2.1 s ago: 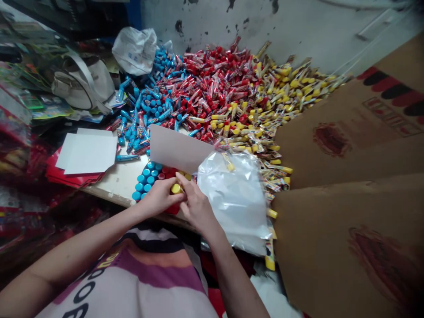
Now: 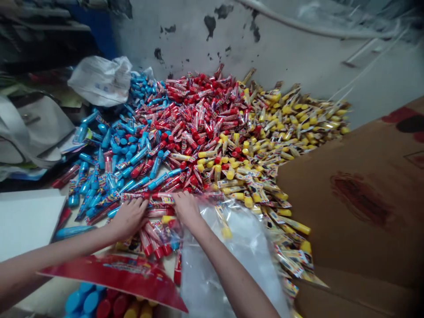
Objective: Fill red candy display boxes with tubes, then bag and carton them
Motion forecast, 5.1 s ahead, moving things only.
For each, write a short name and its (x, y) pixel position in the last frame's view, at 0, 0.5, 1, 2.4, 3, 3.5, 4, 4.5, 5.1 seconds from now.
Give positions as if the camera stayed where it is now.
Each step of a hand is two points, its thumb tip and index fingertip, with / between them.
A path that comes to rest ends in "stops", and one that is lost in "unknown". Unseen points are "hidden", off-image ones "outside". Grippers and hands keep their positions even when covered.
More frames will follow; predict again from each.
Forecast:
yellow candy tube: hidden (219, 305) outside outside stops
yellow candy tube: hidden hidden hidden hidden hidden hidden hidden (222, 164) (240, 297)
left hand: (147, 216)/(149, 203) (126, 205)/(116, 213) unknown
right hand: (176, 202)/(172, 200) (228, 299)/(216, 274) outside outside outside outside/(141, 317) (213, 180)/(212, 171) (220, 162)/(224, 156) outside/(260, 285)

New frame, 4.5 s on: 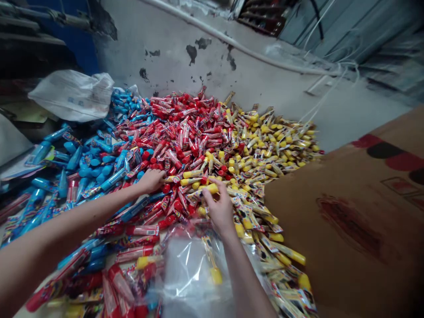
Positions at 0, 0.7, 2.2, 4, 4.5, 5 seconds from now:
left hand: (163, 182)/(163, 180) outside unknown
right hand: (204, 188)/(208, 180) outside outside outside unknown

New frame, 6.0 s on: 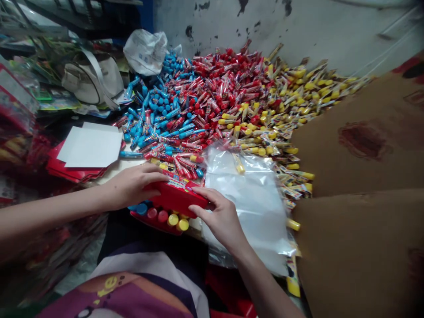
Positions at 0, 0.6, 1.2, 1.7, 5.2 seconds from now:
clear plastic bag: (245, 208) (245, 208) (245, 208) (245, 208) (260, 201)
left hand: (159, 190)/(168, 181) (151, 195)/(164, 185) (152, 193)/(165, 185) (149, 195)/(163, 187) unknown
right hand: (192, 205)/(190, 190) (193, 209)/(187, 195) (193, 208)/(188, 194) (192, 211)/(186, 195) (337, 212)/(328, 207)

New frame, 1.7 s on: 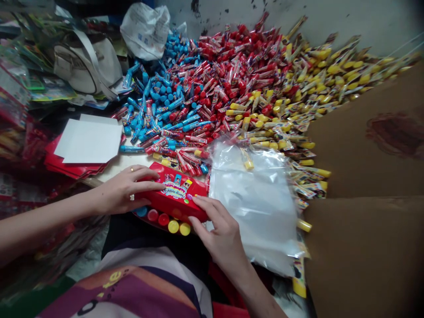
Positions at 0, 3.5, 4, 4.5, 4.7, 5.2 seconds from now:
clear plastic bag: (253, 208) (277, 206) (263, 206) (387, 220) (308, 228) (227, 150)
right hand: (196, 213)/(190, 197) (370, 221)/(356, 214) (319, 218)/(313, 212) (371, 181)/(358, 155) (300, 177)/(255, 147) (300, 118)/(258, 94)

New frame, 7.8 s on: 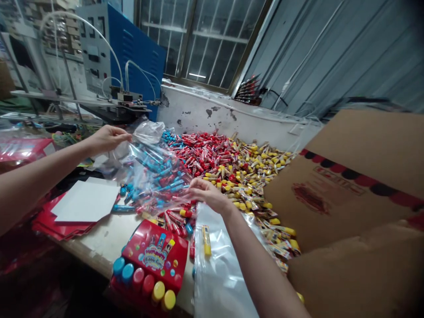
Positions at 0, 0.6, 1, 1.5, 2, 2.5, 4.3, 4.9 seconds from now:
clear plastic bag: (154, 175) (158, 178) (145, 188) (149, 188) (146, 182) (145, 190) (121, 207) (114, 208)
left hand: (135, 138)/(133, 144) (139, 155)/(137, 139) (158, 186)/(164, 184) (135, 189)/(131, 189) (152, 199)/(150, 176) (128, 185)/(130, 183) (97, 224)/(95, 218) (103, 224)/(93, 235)
right hand: (189, 191)/(190, 190) (186, 176)/(186, 183) (158, 188)/(160, 189) (167, 174)/(167, 177) (161, 183)/(162, 180) (156, 184)/(170, 167) (145, 203)/(144, 193) (146, 190)/(147, 195)

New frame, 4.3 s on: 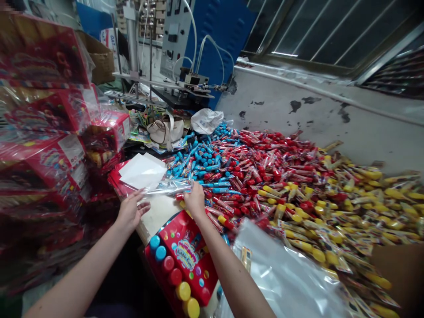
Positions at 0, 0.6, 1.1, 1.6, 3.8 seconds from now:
red candy display box: (184, 262) (184, 262) (184, 262) (184, 262) (172, 265)
yellow candy tube: (184, 292) (184, 292) (184, 292) (184, 292) (146, 259)
yellow candy tube: (192, 308) (192, 308) (192, 308) (192, 308) (135, 274)
clear plastic bag: (166, 188) (160, 187) (159, 192) (163, 195) (174, 259)
left hand: (145, 195)/(144, 190) (149, 197)/(140, 203) (157, 202)/(152, 212) (148, 197)/(152, 194) (175, 216)/(172, 222)
right hand: (186, 192)/(188, 182) (190, 180)/(191, 185) (181, 185)/(184, 180) (181, 191)/(183, 191) (198, 252)/(192, 252)

